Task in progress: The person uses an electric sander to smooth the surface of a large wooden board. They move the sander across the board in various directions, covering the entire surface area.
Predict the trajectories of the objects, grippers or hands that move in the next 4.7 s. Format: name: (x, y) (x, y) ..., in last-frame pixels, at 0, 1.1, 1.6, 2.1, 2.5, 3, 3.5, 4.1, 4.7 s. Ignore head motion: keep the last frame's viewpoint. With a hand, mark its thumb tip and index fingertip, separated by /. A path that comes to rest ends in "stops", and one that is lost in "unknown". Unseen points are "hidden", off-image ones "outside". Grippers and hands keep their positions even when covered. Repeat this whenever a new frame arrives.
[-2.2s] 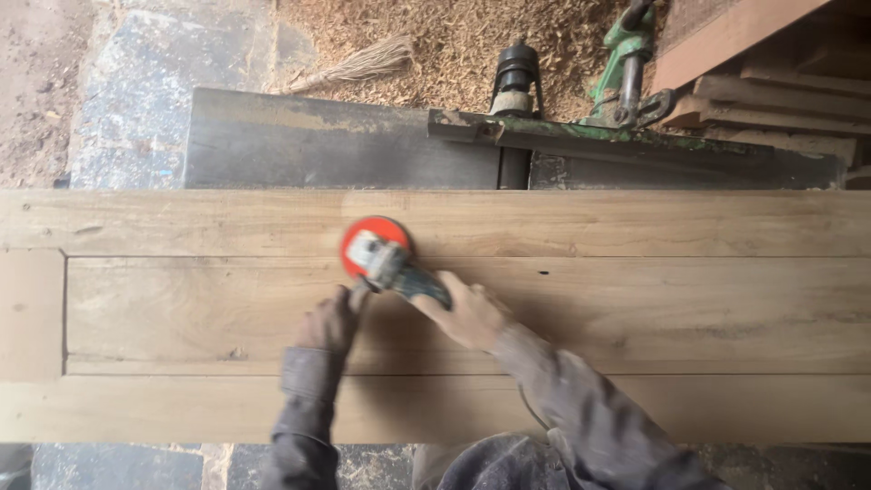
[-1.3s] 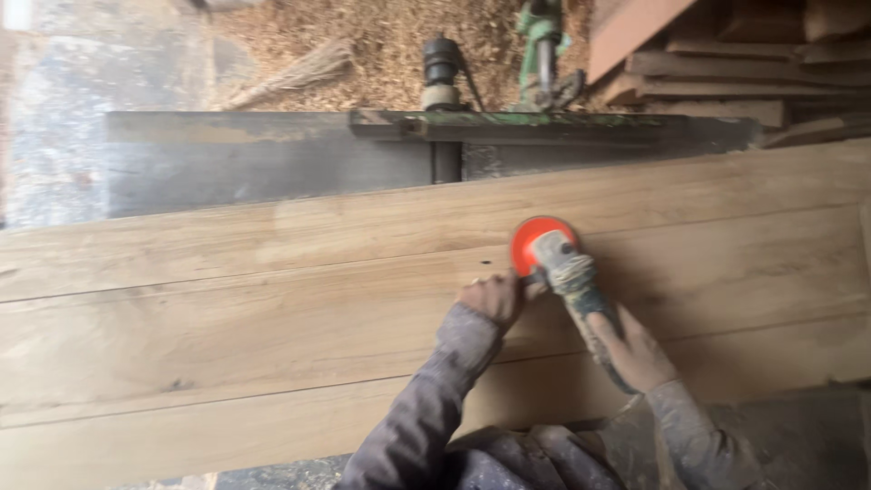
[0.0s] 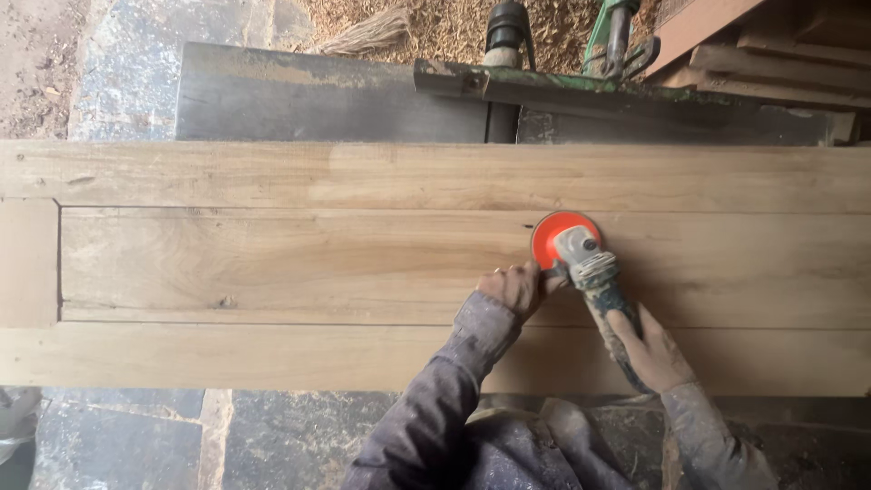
electric sander with orange disc: (592, 272) (583, 290) (518, 294) (490, 308) (626, 329) (367, 337) (472, 344) (599, 354) (356, 328)
left hand: (536, 287)/(522, 281) (536, 303)/(521, 302) (469, 309)/(466, 308) (460, 332)/(451, 326) (577, 343)/(555, 334) (335, 380)/(335, 361) (448, 371)/(427, 380) (558, 380)/(528, 371) (322, 372)/(310, 352)
right hand: (612, 315)/(614, 310) (610, 334)/(616, 320) (544, 335)/(550, 323) (521, 351)/(531, 336) (653, 372)/(653, 362) (400, 371)/(419, 344) (506, 382)/(522, 353) (626, 392)/(628, 389) (390, 357)/(408, 333)

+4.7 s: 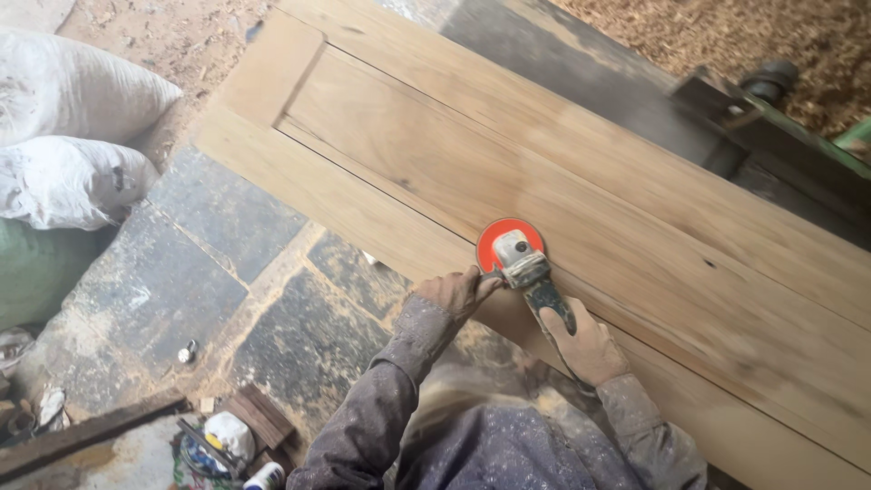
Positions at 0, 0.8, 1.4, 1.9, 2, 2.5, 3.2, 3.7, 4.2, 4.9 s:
electric sander with orange disc: (527, 272) (313, 142) (450, 220) (560, 301) (563, 306) (384, 138) (224, 155) (255, 55) outside outside
left hand: (484, 293)/(477, 270) (283, 155)/(277, 172) (412, 239)/(406, 205) (518, 301)/(500, 278) (519, 297)/(500, 277) (355, 152)/(340, 160) (199, 172)/(212, 198) (239, 78)/(243, 103) (276, 8)/(280, 43) outside/(264, 17)
right hand: (547, 313)/(560, 303) (326, 169)/(353, 165) (458, 259)/(481, 254) (563, 351)/(575, 349) (565, 350)/(573, 353) (398, 166)/(418, 167) (243, 160)/(261, 148) (269, 58)/(293, 58) outside/(322, 11) outside

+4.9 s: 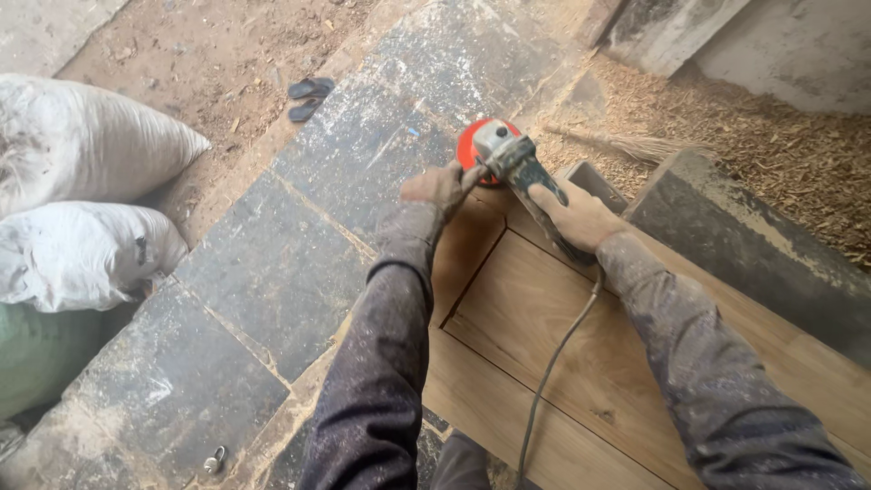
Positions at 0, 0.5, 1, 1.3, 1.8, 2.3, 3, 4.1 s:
electric sander with orange disc: (513, 161) (671, 265) (858, 414) outside outside (776, 371) (480, 202) (753, 345)
left hand: (484, 171)/(457, 187) (630, 277)/(592, 265) (813, 409)/(764, 381) outside/(859, 446) outside (730, 370)/(697, 352) (448, 209)/(422, 214) (714, 341)/(679, 321)
right hand: (536, 191)/(543, 195) (694, 313)/(691, 321) outside/(865, 470) outside outside (805, 429)/(788, 418) (492, 241)/(508, 244) (777, 396)/(758, 397)

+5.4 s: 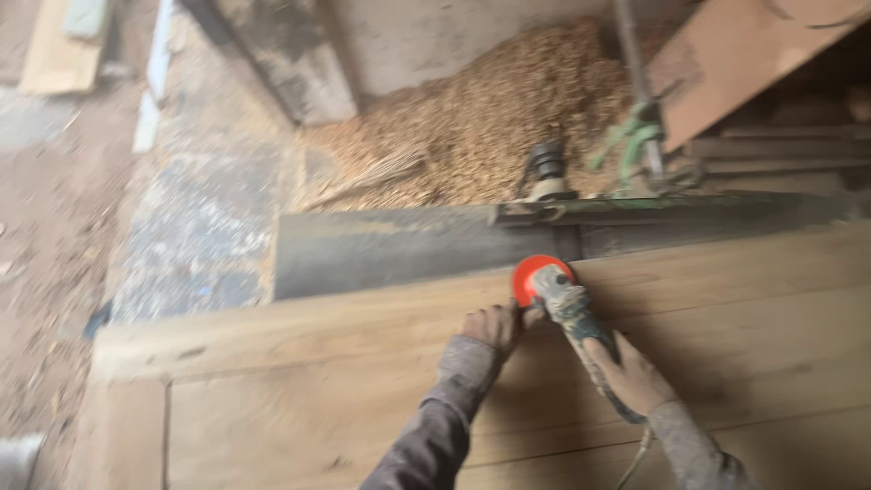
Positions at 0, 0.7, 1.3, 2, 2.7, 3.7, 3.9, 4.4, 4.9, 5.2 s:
electric sander with orange disc: (566, 305) (142, 382) (133, 391) (374, 315) (283, 350) (145, 418) (188, 402) (289, 383) (112, 436) (152, 411)
left hand: (530, 312)/(508, 298) (111, 437)/(127, 407) (110, 419)/(116, 422) (349, 333)/(333, 332) (232, 394)/(243, 372) (117, 452)/(120, 453) (158, 432)/(158, 431) (234, 433)/(252, 396) (74, 488)/(80, 463) (107, 471)/(127, 427)
right hand: (591, 341)/(604, 331) (150, 415)/(196, 394) (143, 421)/(191, 408) (390, 345)/(414, 346) (306, 379)/(335, 367) (162, 448)/(206, 421) (206, 432)/(247, 413) (311, 415)/(342, 413) (136, 459)/(183, 429) (174, 441)/(218, 417)

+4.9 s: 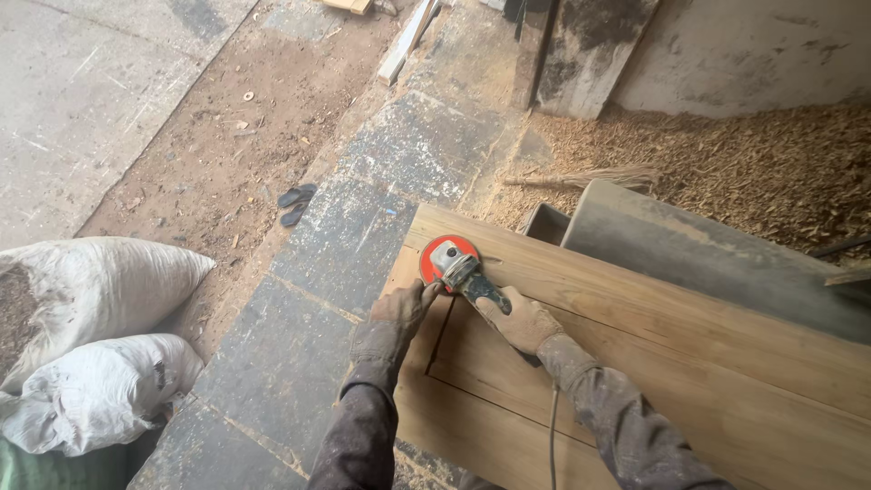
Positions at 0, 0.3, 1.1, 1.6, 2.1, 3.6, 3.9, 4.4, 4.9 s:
electric sander with orange disc: (463, 274) (501, 271) (459, 239) (514, 254) (548, 256) (597, 304) (531, 295) (634, 341) (743, 382)
left hand: (427, 297)/(431, 281) (452, 298)/(473, 273) (389, 270)/(429, 247) (479, 268)/(464, 261) (503, 271)/(494, 255) (544, 312)/(538, 306) (469, 323)/(506, 293) (600, 343)/(574, 333) (705, 384)/(671, 368)
right hand: (482, 302)/(499, 300) (521, 306)/(535, 306) (472, 266)/(488, 265) (529, 286)/(545, 292) (562, 290)/(581, 293) (611, 340)/(621, 344) (544, 332)/(556, 330) (653, 381)/(661, 381) (768, 432)/(760, 445)

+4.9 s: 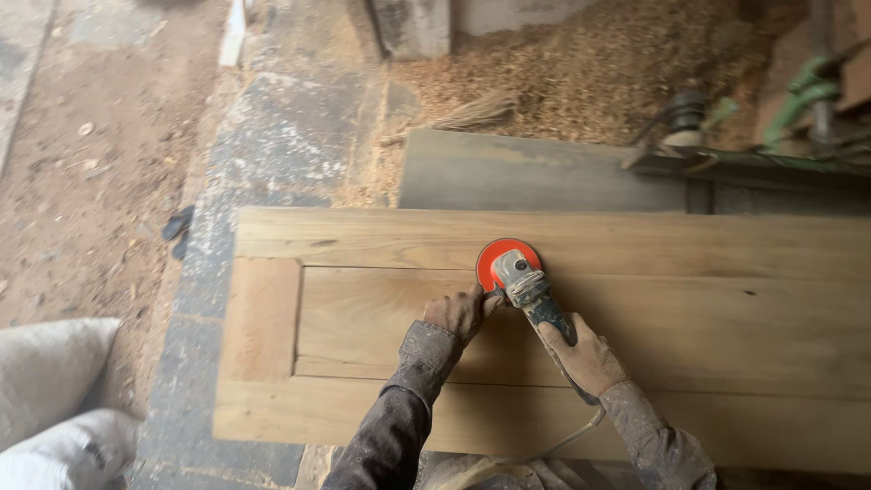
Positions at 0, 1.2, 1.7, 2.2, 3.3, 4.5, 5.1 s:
electric sander with orange disc: (527, 289) (646, 309) (390, 292) (354, 297) (650, 355) (457, 336) (651, 378)
left hand: (497, 303)/(475, 298) (610, 317)/(580, 308) (367, 314)/(349, 321) (329, 326)/(323, 317) (594, 358)/(579, 347) (426, 355)/(410, 352) (596, 377)/(580, 363)
right hand: (544, 326)/(557, 335) (666, 351)/(670, 351) (408, 327)/(430, 314) (370, 331)/(397, 322) (664, 396)/(665, 400) (476, 373)/(498, 365) (663, 424)/(675, 415)

